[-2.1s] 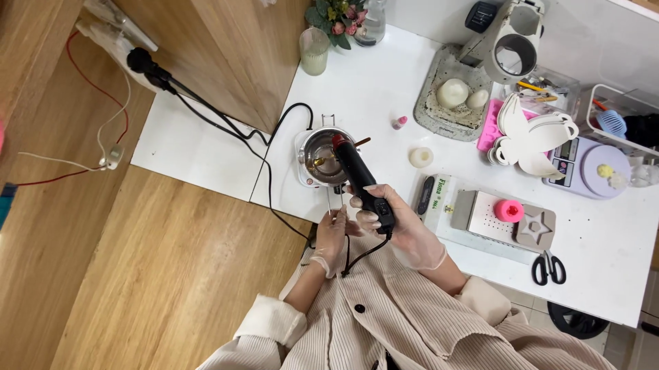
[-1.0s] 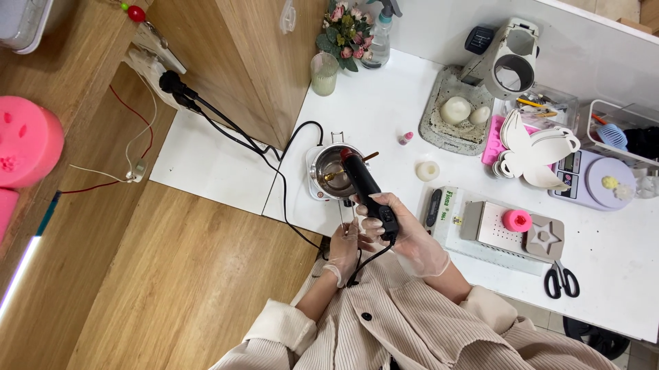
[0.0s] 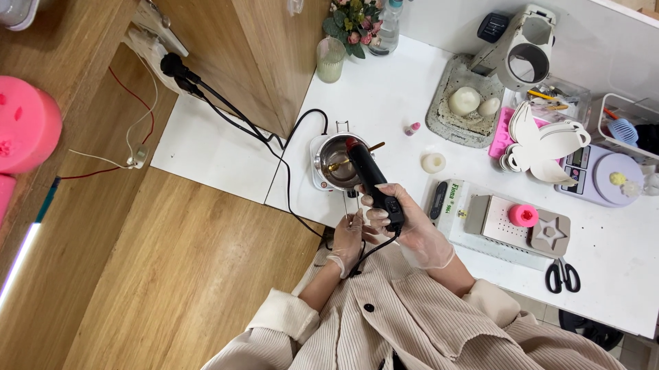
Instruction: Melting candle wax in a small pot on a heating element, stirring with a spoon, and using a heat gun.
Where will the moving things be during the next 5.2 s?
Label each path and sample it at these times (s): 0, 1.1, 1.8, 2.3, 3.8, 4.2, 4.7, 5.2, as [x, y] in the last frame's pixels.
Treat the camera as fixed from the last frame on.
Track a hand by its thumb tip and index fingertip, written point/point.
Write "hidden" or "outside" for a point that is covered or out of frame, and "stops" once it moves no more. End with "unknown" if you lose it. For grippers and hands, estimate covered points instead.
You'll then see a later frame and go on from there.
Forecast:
black heat gun with red nozzle: [374, 183] [373, 179] [371, 181] [368, 179] [375, 173] [373, 169] [367, 171] [366, 172]
left hand: [358, 211]/[365, 221] [361, 212]/[366, 222] [358, 211]/[365, 220] [359, 210]/[364, 221] [321, 208]/[300, 191] [323, 207]/[309, 186] [320, 207]/[302, 183] [308, 203]/[294, 187]

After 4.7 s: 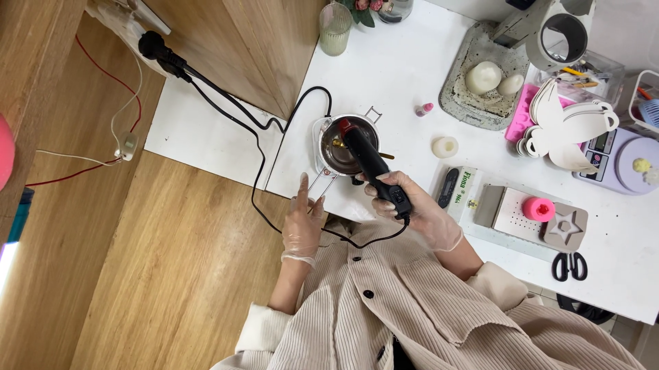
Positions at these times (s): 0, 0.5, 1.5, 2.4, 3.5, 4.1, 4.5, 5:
left hand: [323, 200]/[304, 174] [311, 196]/[296, 178] [300, 193]/[289, 176] [300, 194]/[289, 177] [291, 178]/[282, 160] [285, 169]/[278, 154] [279, 163]/[278, 144] [277, 162]/[279, 140]
right hand: [386, 177]/[363, 179] [384, 178]/[361, 180] [387, 179]/[367, 182] [386, 170]/[365, 176] [380, 165]/[361, 179] [396, 155]/[374, 175] [394, 159]/[376, 180] [392, 159]/[378, 180]

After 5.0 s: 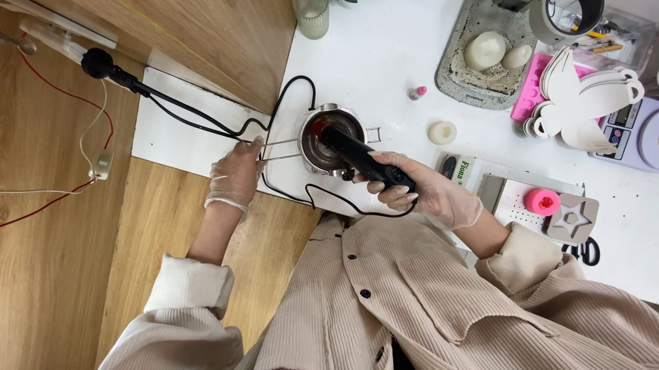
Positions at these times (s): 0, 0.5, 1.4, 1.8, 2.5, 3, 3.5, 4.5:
black heat gun with red nozzle: [364, 158] [357, 166] [370, 172] [365, 177] [362, 172] [366, 157] [376, 164] [381, 148]
left hand: [260, 161]/[260, 138] [261, 161]/[258, 138] [255, 156]/[256, 132] [243, 155]/[252, 130] [245, 155]/[253, 130] [248, 153]/[253, 128] [245, 152]/[253, 127] [252, 150]/[258, 129]
right hand: [376, 156]/[363, 179] [370, 162]/[356, 186] [385, 166]/[370, 192] [380, 174]/[369, 202] [378, 169]/[366, 197] [379, 152]/[368, 182] [385, 157]/[386, 181] [389, 150]/[411, 158]

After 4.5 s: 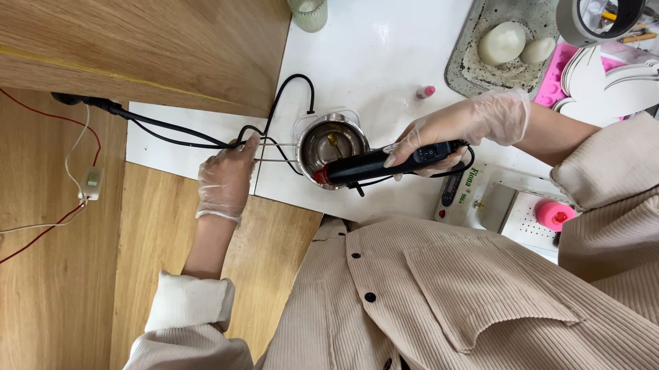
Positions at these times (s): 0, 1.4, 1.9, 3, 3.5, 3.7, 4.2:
black heat gun with red nozzle: [386, 161] [387, 158] [388, 155] [436, 193] [385, 234] [371, 237] [346, 220]
small steel melting pot with wire handle: [333, 152] [332, 151] [333, 153] [328, 145] [331, 149] [322, 144] [311, 151]
left hand: [249, 158]/[254, 136] [249, 159]/[255, 135] [252, 161]/[255, 137] [301, 216]/[281, 213] [342, 208]/[356, 212] [346, 200]/[362, 206] [363, 236]/[377, 191]
right hand: [395, 164]/[419, 172] [393, 161]/[411, 174] [393, 155]/[416, 168] [457, 212]/[457, 217] [399, 245]/[379, 257] [382, 248]/[368, 259] [349, 228]/[334, 230]

